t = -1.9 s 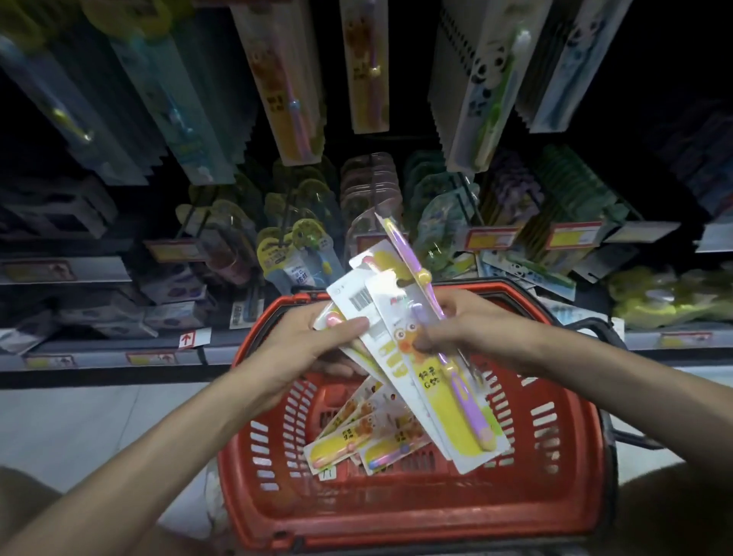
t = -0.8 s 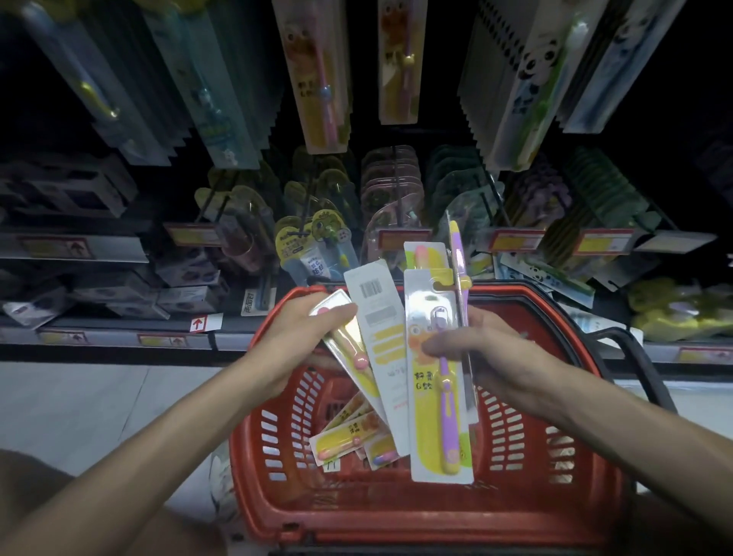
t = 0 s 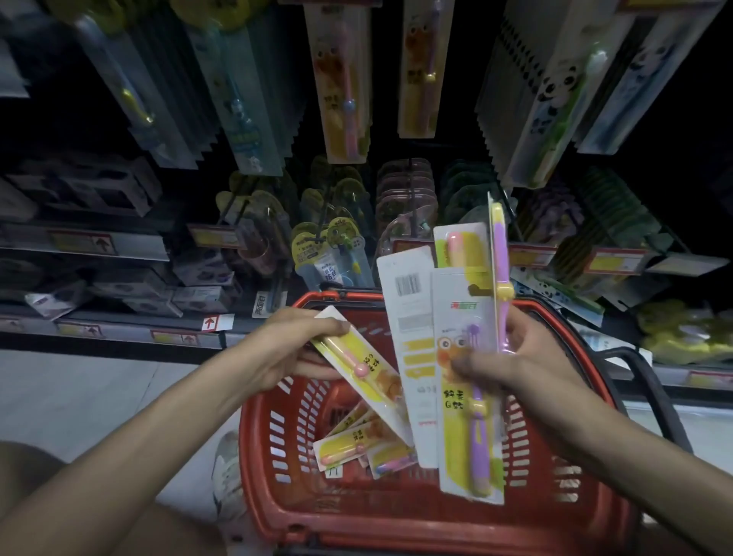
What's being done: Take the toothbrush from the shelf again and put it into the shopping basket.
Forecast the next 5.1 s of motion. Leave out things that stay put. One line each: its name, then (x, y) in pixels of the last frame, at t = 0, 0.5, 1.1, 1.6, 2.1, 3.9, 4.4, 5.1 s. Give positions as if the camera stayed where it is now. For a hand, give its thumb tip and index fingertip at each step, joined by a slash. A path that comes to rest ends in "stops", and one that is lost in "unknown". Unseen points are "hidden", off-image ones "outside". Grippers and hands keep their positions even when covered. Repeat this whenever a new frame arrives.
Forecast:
purple toothbrush pack: (500, 287) hidden hidden (503, 303) (476, 296) (439, 410) (419, 414) (446, 415)
purple toothbrush pack: (467, 384) (401, 453) (434, 495) (463, 380) (445, 379) hidden hidden (403, 367)
yellow and pink toothbrush pack: (462, 254) hidden hidden (468, 274) (456, 266) (426, 449) (426, 445) (443, 349)
blue and purple toothbrush pack: (415, 350) (403, 358) (379, 398) (361, 367) (394, 362) hidden hidden hidden
yellow and pink toothbrush pack: (366, 373) (345, 349) (327, 409) (331, 387) hidden hidden hidden hidden
left hand: (349, 329)/(351, 335) (346, 353)/(385, 334) (392, 383)/(403, 371) (370, 360)/(393, 356) (441, 337)/(442, 340) unknown
right hand: (447, 371)/(451, 323) (437, 374)/(429, 362) (428, 407)/(430, 409) (448, 376)/(462, 331) (429, 341)/(422, 332) (486, 404)/(429, 376) (466, 394)/(423, 365) (473, 370)/(431, 360)

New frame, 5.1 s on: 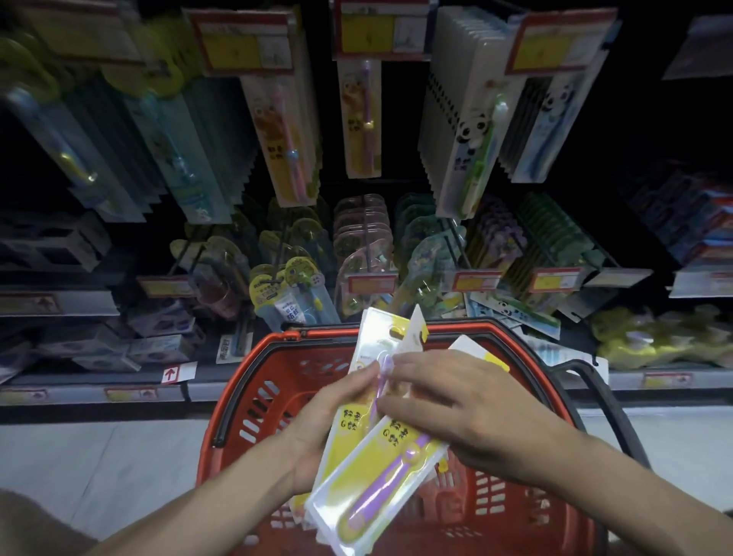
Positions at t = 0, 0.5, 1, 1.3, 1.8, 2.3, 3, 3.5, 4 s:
purple toothbrush pack: (403, 453) (381, 447) (442, 390) (460, 371) (440, 363) (412, 291) (346, 163) (325, 103) (317, 85)
purple toothbrush pack: (357, 407) (348, 383) (325, 384) (328, 371) (343, 369) (331, 328) (288, 258) (262, 250) (261, 253)
yellow and pink toothbrush pack: (395, 384) (383, 365) (361, 377) (364, 379) (382, 366) (373, 321) (325, 254) (292, 244) (295, 246)
blue and purple toothbrush pack: hidden (375, 512) (350, 493) (354, 494) (360, 493) hidden hidden hidden hidden
left hand: (420, 411)/(398, 410) (382, 383)/(371, 383) (357, 372)/(387, 363) (366, 377)/(398, 367) (385, 367)/(411, 361) (373, 310)/(401, 313) (318, 253)/(335, 239) (292, 249)/(312, 232) (294, 261)/(314, 234)
right hand: (426, 402)/(385, 396) (423, 402)/(385, 380) (444, 341)/(428, 332) (451, 326)/(439, 328) (465, 332)/(434, 291) (415, 303)/(414, 295) (395, 182)/(389, 180) (368, 120)/(366, 117) (377, 150)/(394, 125)

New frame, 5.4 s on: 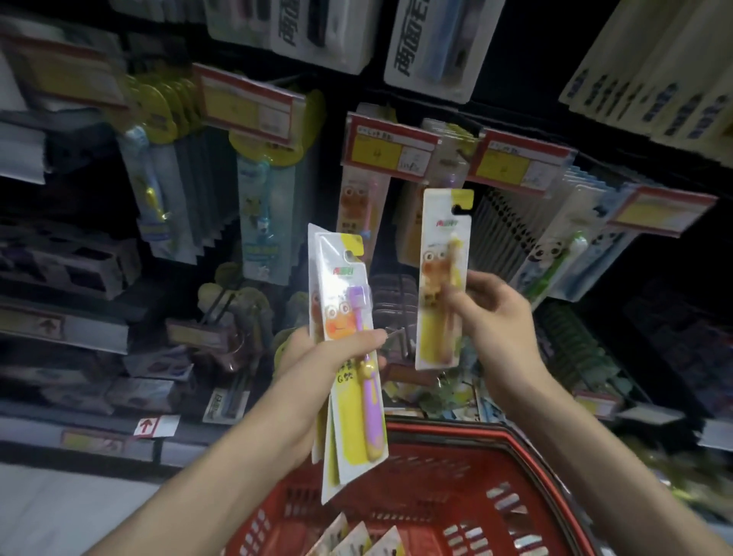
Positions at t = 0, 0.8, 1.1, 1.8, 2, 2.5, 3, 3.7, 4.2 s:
purple toothbrush pack: (353, 361) (327, 365) (346, 366) (455, 403) (474, 394) (467, 349) (446, 248) (440, 222) (448, 202)
yellow and pink toothbrush pack: (442, 281) (444, 215) (426, 211) (426, 211) (426, 211) (426, 211) (426, 211) hidden hidden
blue and purple toothbrush pack: (329, 441) (275, 447) (308, 453) (448, 467) (441, 429) (390, 397) (317, 397) (336, 388) (382, 398)
yellow and pink toothbrush pack: hidden hidden hidden hidden (366, 367) (328, 335) (302, 326) (313, 321) (347, 335)
left hand: (388, 337)/(363, 333) (383, 336)/(376, 336) (392, 337)/(382, 342) (436, 368)/(425, 372) (422, 366)/(418, 367) (396, 330)/(390, 333) (372, 322)/(371, 326) (380, 315)/(378, 323) (415, 343)/(406, 350)
right hand: (447, 286)/(448, 279) (440, 226)/(448, 232) (439, 299)/(434, 286) (420, 406)/(418, 374) (440, 389)/(437, 366) (452, 350)/(456, 332) (450, 252)/(449, 239) (448, 226)/(443, 240) (443, 345)/(427, 346)

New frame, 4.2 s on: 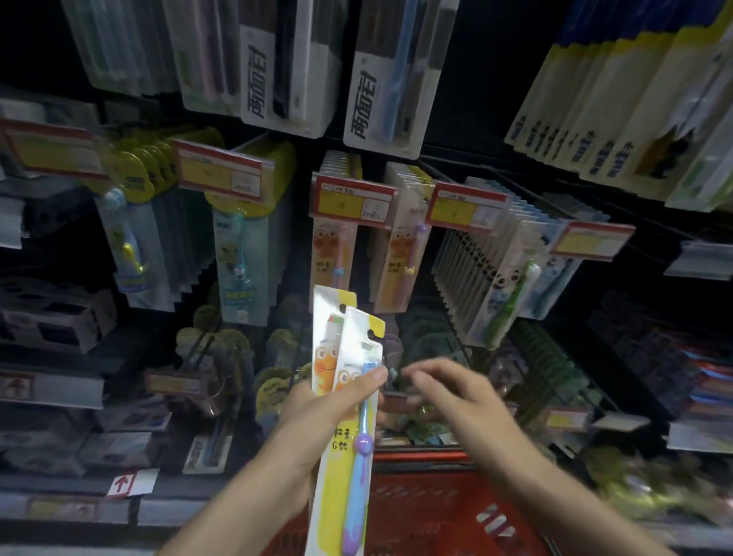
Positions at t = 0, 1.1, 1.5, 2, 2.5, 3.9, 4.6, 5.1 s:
blue and purple toothbrush pack: (350, 436) (435, 343) (412, 276) (412, 260) (394, 247) (394, 247) hidden hidden
yellow and pink toothbrush pack: (325, 373) (344, 389) (348, 397) (350, 394) (370, 378) (418, 280) (402, 261) (402, 261)
left hand: (389, 375)/(382, 382) (367, 361)/(369, 372) (366, 366)/(369, 370) (365, 365)/(371, 368) (387, 366)/(385, 386) (364, 359)/(380, 362) (359, 369)/(372, 373) (369, 489)/(369, 465)
right hand: (417, 374)/(403, 376) (429, 321)/(424, 318) (417, 261)/(412, 255) (420, 283)/(420, 279) (407, 346)/(395, 353) (438, 261)/(426, 254) (439, 332)/(432, 319) (423, 519)/(427, 455)

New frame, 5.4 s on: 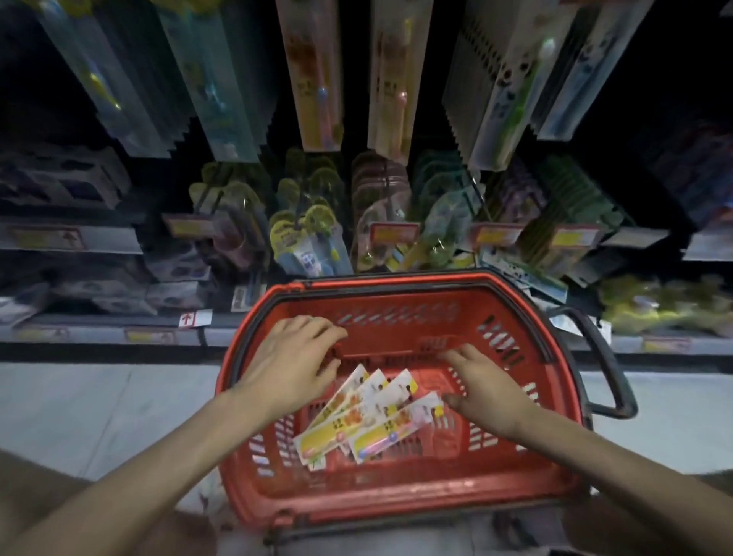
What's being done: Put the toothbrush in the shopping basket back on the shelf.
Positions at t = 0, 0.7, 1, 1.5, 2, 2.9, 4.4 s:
pink and blue toothbrush pack: (396, 428) (396, 428) (396, 428) (395, 434) (365, 462) (377, 377) (418, 288)
bunch of yellow toothbrush packs: (353, 418) (353, 418) (353, 418) (348, 434) (349, 450) (368, 365) (367, 334)
left hand: (338, 365)/(344, 336) (297, 425)/(295, 398) (296, 434)/(291, 414) (299, 432)/(292, 414) (295, 429)/(289, 412) (359, 394)/(347, 332) (398, 341)/(394, 339)
right hand: (446, 400)/(438, 357) (439, 475)/(426, 445) (395, 447)/(360, 407) (377, 452)/(342, 402) (397, 470)/(370, 429) (412, 396)/(403, 361) (423, 271)/(427, 287)

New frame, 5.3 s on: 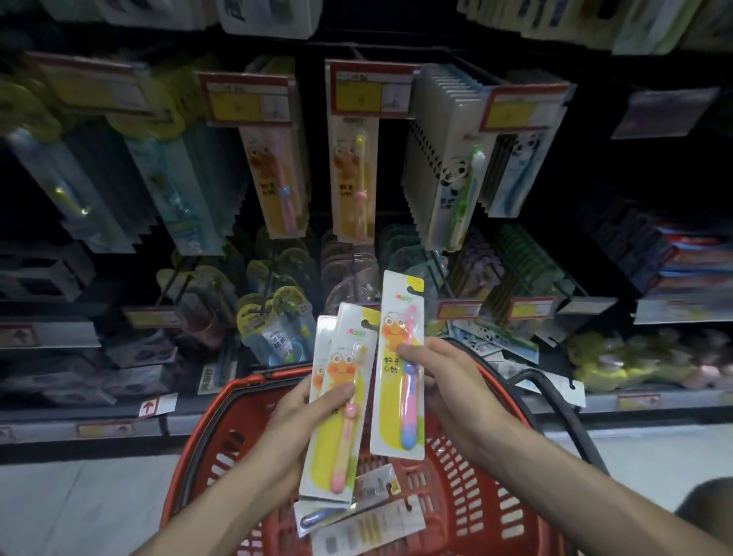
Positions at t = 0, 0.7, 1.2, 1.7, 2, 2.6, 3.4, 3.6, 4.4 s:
pink and blue toothbrush pack: (401, 365) (336, 423) (271, 453) (261, 484) (265, 484) (307, 453) (365, 511) (358, 385) (312, 404)
bunch of yellow toothbrush packs: (340, 401) (307, 424) (248, 439) (244, 464) (249, 460) (289, 431) (335, 410) (322, 411) (275, 438)
blue and purple toothbrush pack: (347, 501) (347, 501) (347, 501) (347, 501) (332, 502) (358, 483) (355, 467) (331, 467) (264, 491)
left hand: (354, 389)/(357, 376) (353, 431)/(342, 399) (291, 464)/(286, 435) (269, 503)/(269, 477) (276, 502)/(275, 474) (323, 468)/(316, 436) (377, 461)/(381, 439) (351, 466)/(346, 439) (297, 497)/(294, 463)
right hand: (399, 350)/(395, 354) (338, 412)/(334, 424) (358, 481)/(360, 476) (393, 487)/(376, 465) (393, 499)/(382, 465) (386, 449)/(391, 444) (388, 378)/(394, 371) (386, 412)/(397, 414) (404, 551)/(384, 519)

